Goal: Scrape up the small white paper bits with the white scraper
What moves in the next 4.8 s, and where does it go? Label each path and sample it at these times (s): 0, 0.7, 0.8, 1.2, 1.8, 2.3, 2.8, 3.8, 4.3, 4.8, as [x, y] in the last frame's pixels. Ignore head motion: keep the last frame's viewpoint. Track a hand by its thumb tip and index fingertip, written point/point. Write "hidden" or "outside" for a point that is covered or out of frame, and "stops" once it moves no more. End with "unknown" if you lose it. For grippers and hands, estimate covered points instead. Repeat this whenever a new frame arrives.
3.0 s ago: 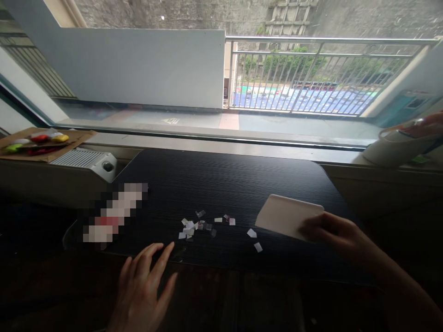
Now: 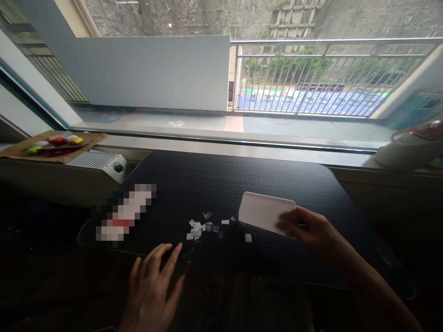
white rectangular scraper: [267, 213] [282, 234] [284, 241] [291, 248] [264, 210] [291, 243] [292, 251] [257, 229] [268, 233] [252, 248]
small white paper bit: [248, 238] [258, 259] [261, 269] [263, 270] hidden hidden hidden hidden hidden hidden
small white paper bit: [225, 221] [225, 221] [225, 221] [225, 221] [225, 221] [262, 266] [267, 273] hidden hidden hidden
right hand: [282, 223]/[281, 226] [295, 238]/[292, 238] [297, 245]/[291, 244] [305, 251]/[297, 250] [275, 217]/[275, 220] [302, 246]/[301, 247] [307, 253]/[301, 254] [269, 234]/[270, 240] [282, 241]/[279, 244] [269, 257]/[266, 263]

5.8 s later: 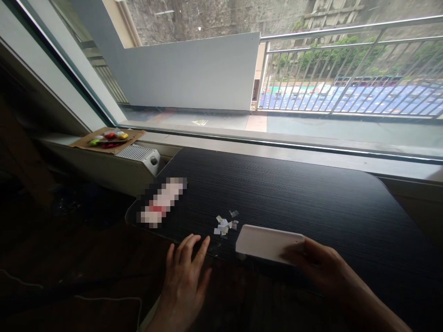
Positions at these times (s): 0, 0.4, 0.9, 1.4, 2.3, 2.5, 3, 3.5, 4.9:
white rectangular scraper: [270, 244] [262, 252] [272, 270] [274, 239] [279, 240] [268, 234] [273, 248] [261, 243] [293, 251]
cluster of white paper bits: [223, 225] [223, 225] [223, 225] [223, 225] [237, 236] [234, 243] [238, 255] [234, 258] hidden
right hand: [284, 247]/[280, 248] [278, 262]/[273, 267] [291, 277]/[284, 276] [285, 247]/[276, 249] [297, 246]/[289, 248] [291, 247]/[285, 251] [289, 253]/[284, 257] [278, 250]/[275, 254] [315, 256]/[314, 262]

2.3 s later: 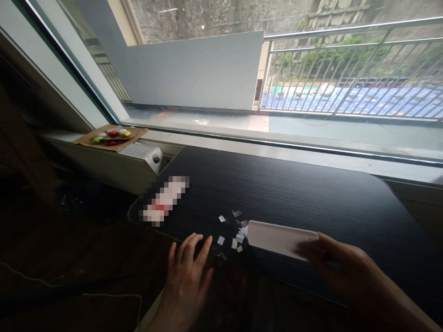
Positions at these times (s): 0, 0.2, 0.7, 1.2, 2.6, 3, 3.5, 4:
white rectangular scraper: [282, 241] [271, 234] [277, 249] [265, 243] [297, 253] [300, 244] [290, 228] [276, 239]
cluster of white paper bits: [240, 236] [237, 242] [241, 255] [237, 258] hidden hidden hidden hidden
right hand: [301, 248]/[294, 249] [296, 249]/[289, 252] [293, 254]/[287, 259] [282, 251]/[278, 255] [320, 259]/[318, 264] [319, 249]/[315, 252] [309, 238]/[307, 242] [293, 242]/[290, 248]

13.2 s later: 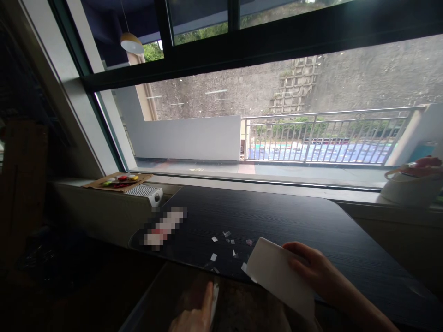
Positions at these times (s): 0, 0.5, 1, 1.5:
white rectangular scraper: [282, 276] [281, 268] [246, 250] [237, 251]
left hand: outside/[210, 286] outside/[204, 283] outside/[188, 281] outside/[184, 277]
right hand: [288, 252]/[280, 250] [288, 254]/[279, 251] [257, 243]/[252, 241] [241, 239]/[235, 240]

